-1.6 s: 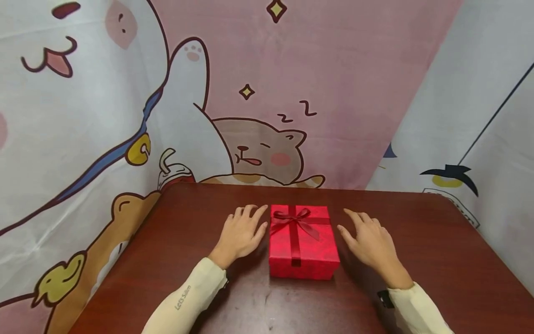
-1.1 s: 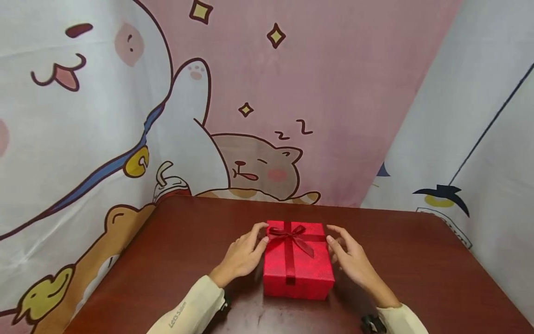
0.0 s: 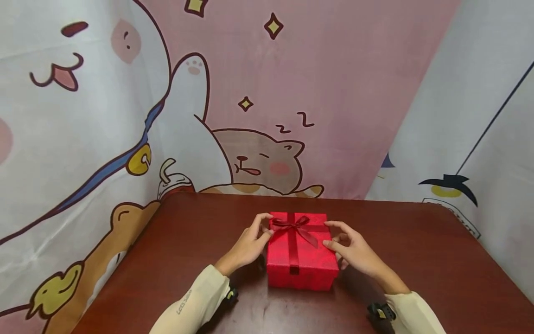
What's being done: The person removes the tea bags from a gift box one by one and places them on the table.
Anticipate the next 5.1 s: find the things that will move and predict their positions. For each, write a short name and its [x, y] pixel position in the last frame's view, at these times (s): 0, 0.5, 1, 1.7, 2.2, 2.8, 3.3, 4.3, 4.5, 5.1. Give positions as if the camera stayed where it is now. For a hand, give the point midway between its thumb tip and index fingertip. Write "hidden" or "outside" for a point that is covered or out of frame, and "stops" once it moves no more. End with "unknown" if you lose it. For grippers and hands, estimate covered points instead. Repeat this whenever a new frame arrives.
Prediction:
red gift box lid with bow: [301, 243] [302, 233] [288, 229] [251, 229] [230, 230] [216, 232] [207, 237] [203, 246] [204, 249] [206, 251]
left hand: [279, 225] [277, 215] [265, 211] [231, 211] [212, 212] [202, 216] [194, 221] [193, 231] [194, 233] [196, 234]
right hand: [330, 234] [331, 224] [319, 220] [282, 218] [263, 219] [249, 223] [238, 228] [234, 238] [235, 241] [236, 242]

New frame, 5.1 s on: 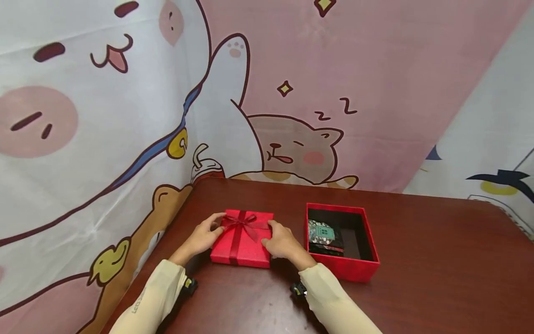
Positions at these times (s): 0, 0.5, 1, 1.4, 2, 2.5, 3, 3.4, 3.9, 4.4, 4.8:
left hand: [231, 221] [231, 224] [229, 221] [232, 216] [253, 211] [282, 210] [311, 214] [321, 216] stops
right hand: [271, 231] [271, 232] [270, 229] [272, 222] [294, 216] [317, 215] [334, 219] [339, 222] [344, 226] stops

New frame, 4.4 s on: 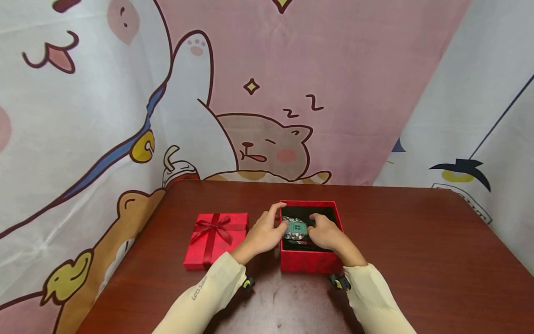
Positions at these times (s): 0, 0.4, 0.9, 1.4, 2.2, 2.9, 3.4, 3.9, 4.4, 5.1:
teal foil tea bag: [297, 229] [297, 228] [296, 230] [295, 229] [299, 223] [301, 221] [306, 221] [311, 220] [316, 220] [325, 219]
right hand: [316, 222] [314, 220] [313, 219] [309, 223] [315, 217] [318, 215] [324, 215] [329, 214] [335, 213] [344, 212]

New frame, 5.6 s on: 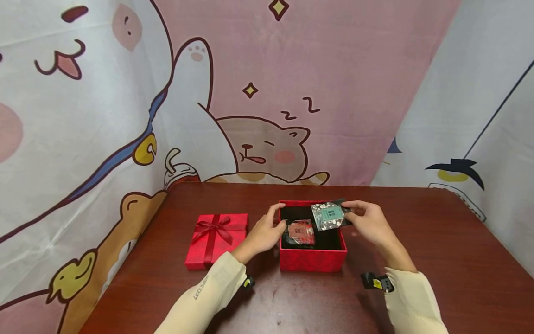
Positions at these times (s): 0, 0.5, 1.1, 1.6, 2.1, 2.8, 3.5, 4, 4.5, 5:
teal foil tea bag: [330, 215] [336, 215] [343, 214] [354, 213] [362, 214] [363, 217] [357, 222] [355, 223] [353, 226] [352, 228]
right hand: [350, 210] [357, 210] [364, 209] [376, 209] [383, 210] [383, 212] [378, 217] [376, 218] [373, 222] [371, 225]

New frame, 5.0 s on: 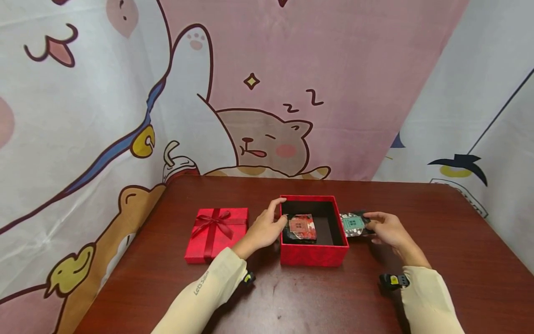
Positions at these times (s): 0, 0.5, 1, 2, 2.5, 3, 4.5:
right hand: [373, 221] [371, 224] [369, 226] [372, 224] [374, 223] [369, 214] [344, 202]

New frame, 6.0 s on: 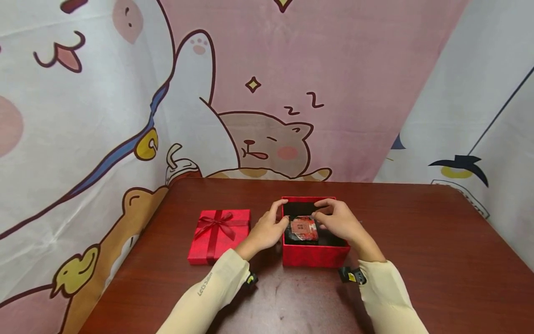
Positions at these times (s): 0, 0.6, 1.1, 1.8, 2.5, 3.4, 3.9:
right hand: [320, 210] [314, 212] [312, 214] [311, 216] [312, 215] [308, 221] [306, 225]

